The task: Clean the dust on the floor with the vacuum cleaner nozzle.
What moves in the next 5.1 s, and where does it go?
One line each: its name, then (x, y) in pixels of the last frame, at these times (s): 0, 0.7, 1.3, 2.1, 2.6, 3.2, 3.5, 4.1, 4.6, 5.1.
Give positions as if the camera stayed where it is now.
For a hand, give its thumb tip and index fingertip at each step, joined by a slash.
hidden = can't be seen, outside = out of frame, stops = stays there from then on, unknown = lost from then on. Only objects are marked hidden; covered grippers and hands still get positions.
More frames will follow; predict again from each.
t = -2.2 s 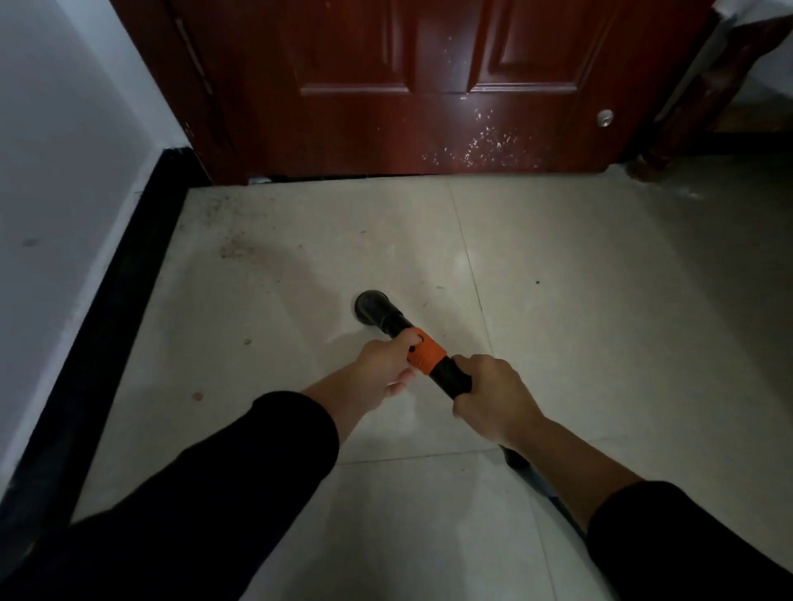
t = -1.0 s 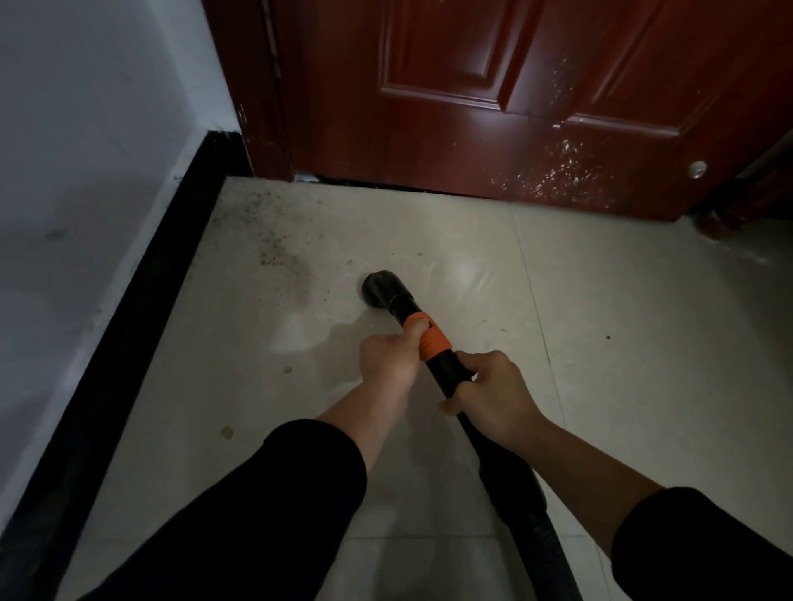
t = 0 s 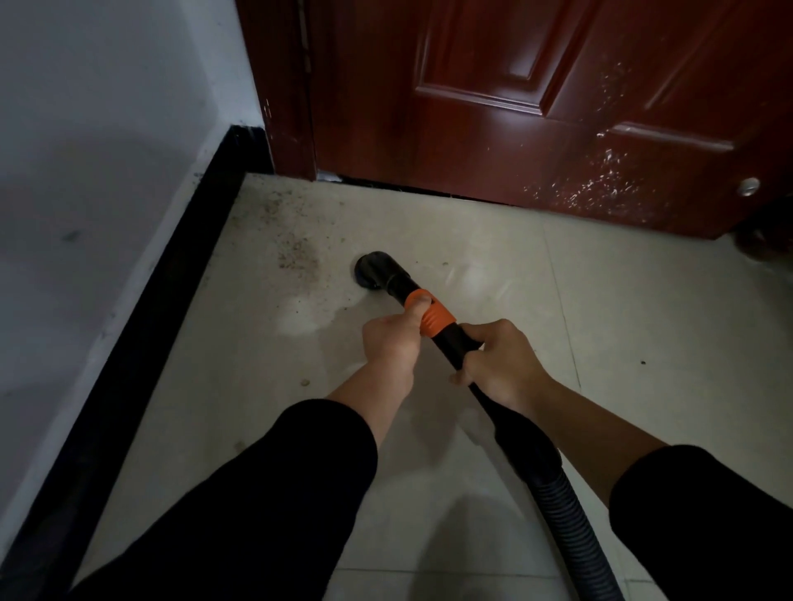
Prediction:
black vacuum nozzle with orange collar and hose: (434, 316) (425, 368) (463, 399) (369, 388) (321, 385) (259, 392) (242, 390) (243, 356) (255, 343) (289, 357)
left hand: (425, 292)/(419, 323) (414, 341)/(410, 374) (450, 371)/(447, 409) (354, 361)/(355, 395) (307, 359)/(308, 393) (244, 365)/(247, 404) (231, 364)/(234, 400) (237, 335)/(233, 362) (250, 325)/(246, 349) (283, 338)/(277, 363)
right hand: (464, 371)/(445, 357) (472, 439)/(443, 401) (514, 472)/(480, 426) (412, 460)/(384, 419) (361, 456)/(336, 419) (290, 466)/(272, 423) (275, 466)/(259, 422) (274, 415)/(266, 395) (288, 396)/(284, 382) (324, 412)/(324, 400)

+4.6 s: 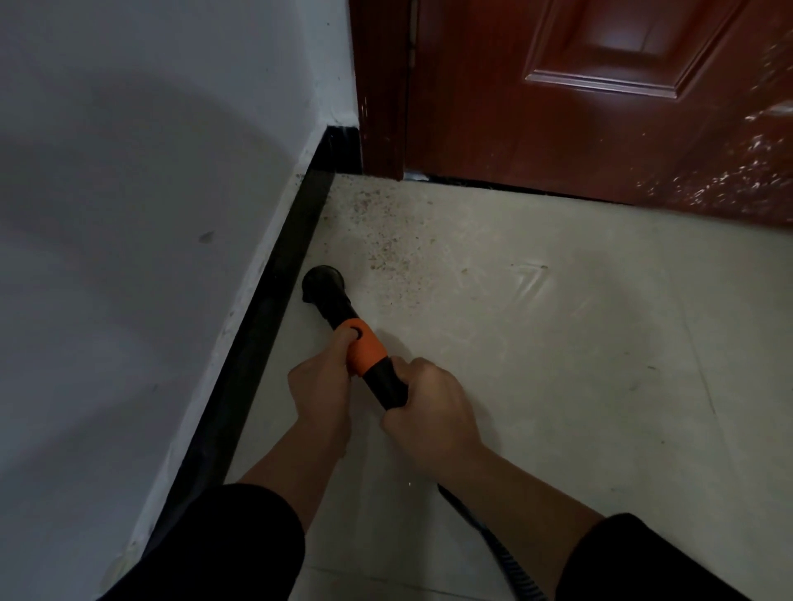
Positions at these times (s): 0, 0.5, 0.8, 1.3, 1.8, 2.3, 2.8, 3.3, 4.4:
black vacuum nozzle with orange collar and hose: (363, 348) (399, 365) (423, 374) (468, 384) (496, 387) (502, 356) (539, 337) (547, 308) (593, 317)
left hand: (356, 329)/(354, 354) (390, 344)/(385, 370) (414, 352)/(410, 377) (456, 362)/(457, 383) (485, 365)/(482, 385) (490, 334)/(486, 356) (531, 317)/(523, 335) (544, 286)/(535, 318) (590, 293)/(581, 323)
right hand: (395, 405)/(393, 391) (435, 426)/(440, 415) (460, 431)/(453, 412) (515, 444)/(500, 426) (546, 447)/(528, 423) (546, 419)/(531, 395) (578, 399)/(556, 368) (569, 368)/(552, 341) (611, 380)/(610, 357)

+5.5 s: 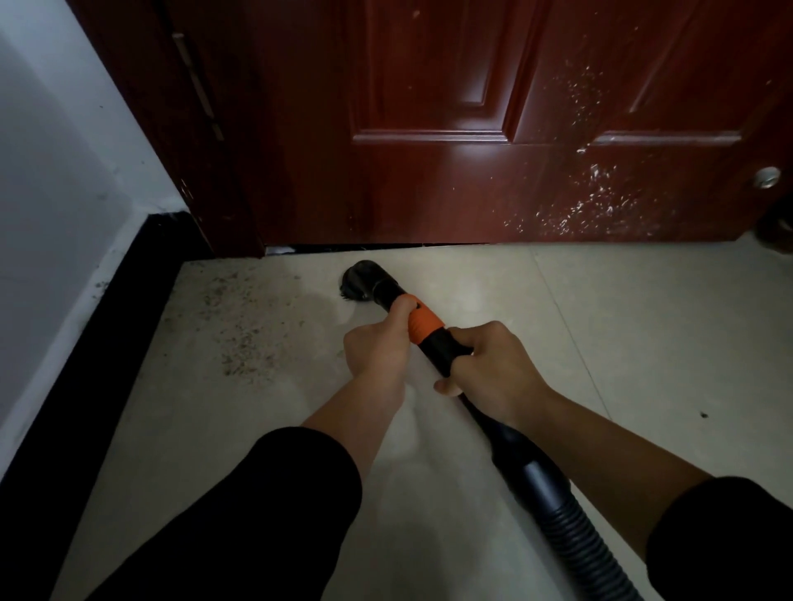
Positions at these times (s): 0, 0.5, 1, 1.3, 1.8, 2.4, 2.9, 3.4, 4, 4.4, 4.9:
black vacuum nozzle with orange collar and hose: (421, 322) (402, 313) (360, 306) (355, 311) (371, 341) (375, 381) (367, 414) (316, 427) (255, 426) (195, 449) (191, 435)
left hand: (412, 296)/(410, 328) (394, 288)/(389, 317) (353, 283)/(350, 315) (346, 285)/(344, 318) (364, 315)/(363, 351) (363, 354)/(365, 393) (352, 387)/(351, 433) (302, 399)/(302, 443) (241, 398)/(238, 438) (178, 421)/(184, 463) (179, 410)/(179, 447)
right hand: (443, 383)/(432, 365) (422, 368)/(414, 361) (377, 363)/(373, 350) (375, 368)/(372, 357) (397, 405)/(392, 391) (411, 451)/(403, 428) (416, 491)/(398, 457) (362, 500)/(339, 463) (295, 499)/(279, 463) (244, 516)/(225, 486) (243, 487)/(226, 471)

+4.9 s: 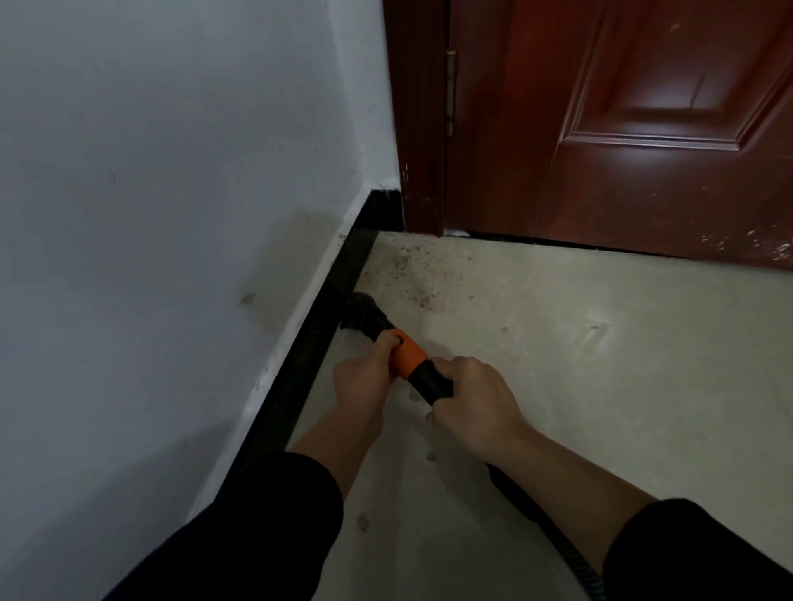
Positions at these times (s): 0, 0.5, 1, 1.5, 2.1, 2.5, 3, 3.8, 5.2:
black vacuum nozzle with orange collar and hose: (405, 354) (409, 325) (411, 306) (443, 305) (481, 325) (478, 331) (475, 338) (530, 348) (495, 273)
left hand: (399, 335)/(397, 361) (403, 308)/(402, 328) (405, 289)/(401, 309) (437, 287)/(434, 307) (473, 306)/(466, 330) (472, 310)/(463, 334) (468, 317)/(459, 340) (520, 327)/(515, 353) (490, 255)/(481, 277)
right hand: (436, 404)/(424, 389) (432, 368)/(428, 359) (426, 351)/(421, 339) (458, 353)/(458, 345) (514, 381)/(510, 375) (499, 391)/(492, 369) (501, 396)/(487, 370) (568, 412)/(549, 387) (506, 319)/(496, 307)

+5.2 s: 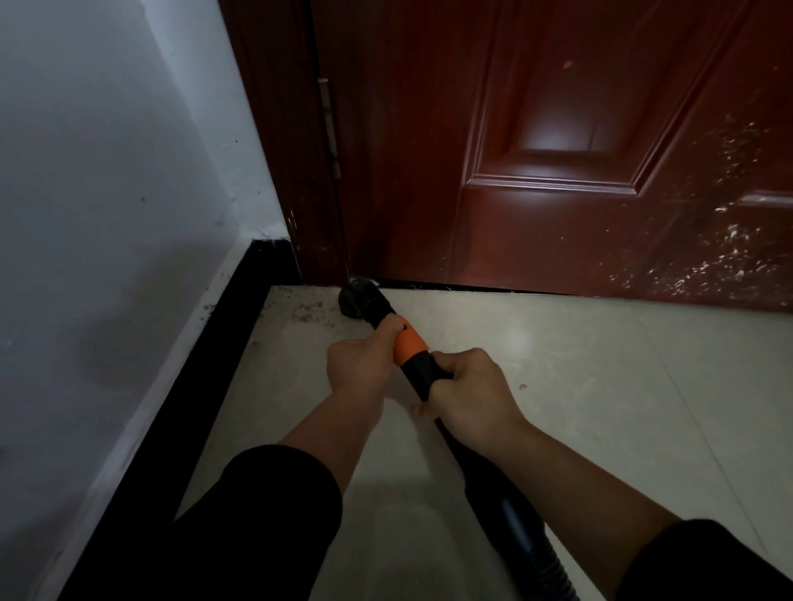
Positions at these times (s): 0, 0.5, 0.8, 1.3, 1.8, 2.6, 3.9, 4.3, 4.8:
black vacuum nozzle with orange collar and hose: (408, 343) (373, 330) (345, 329) (325, 323) (328, 347) (327, 370) (465, 422) (556, 470) (513, 484)
left hand: (400, 319)/(392, 347) (364, 307)/(355, 338) (338, 304)/(330, 332) (316, 299)/(307, 320) (314, 322)/(319, 352) (318, 349)/(319, 371) (451, 397)/(447, 432) (531, 438)/(536, 483) (488, 449)/(492, 498)
right hand: (425, 403)/(413, 387) (387, 389)/(376, 379) (359, 385)/(345, 373) (341, 376)/(324, 357) (354, 406)/(327, 381) (368, 428)/(364, 419) (527, 485)/(528, 486) (645, 550)/(627, 530) (591, 569)/(560, 527)

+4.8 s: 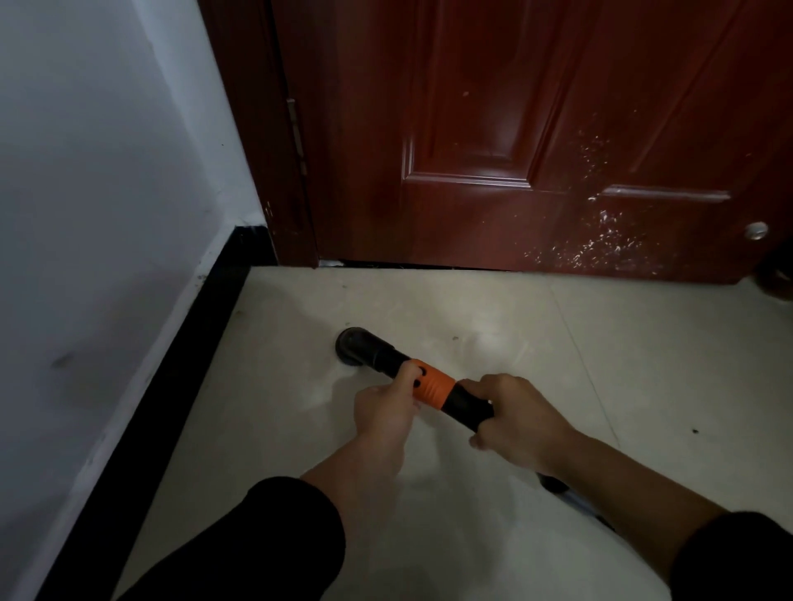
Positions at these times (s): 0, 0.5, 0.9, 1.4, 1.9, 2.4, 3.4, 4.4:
black vacuum nozzle with orange collar and hose: (431, 385) (407, 390) (485, 409) (559, 409) (565, 444) (514, 526) (666, 574) hidden
left hand: (415, 365)/(417, 396) (392, 372)/(393, 400) (467, 388)/(471, 422) (544, 384)/(544, 417) (549, 423)/(547, 449) (491, 512)/(500, 543) (638, 563)/(669, 591) unknown
right hand: (478, 431)/(462, 411) (454, 434)/(441, 420) (539, 463)/(527, 448) (612, 468)/(594, 445) (637, 516)/(615, 485) (598, 569)/(564, 545) outside/(694, 560) unknown

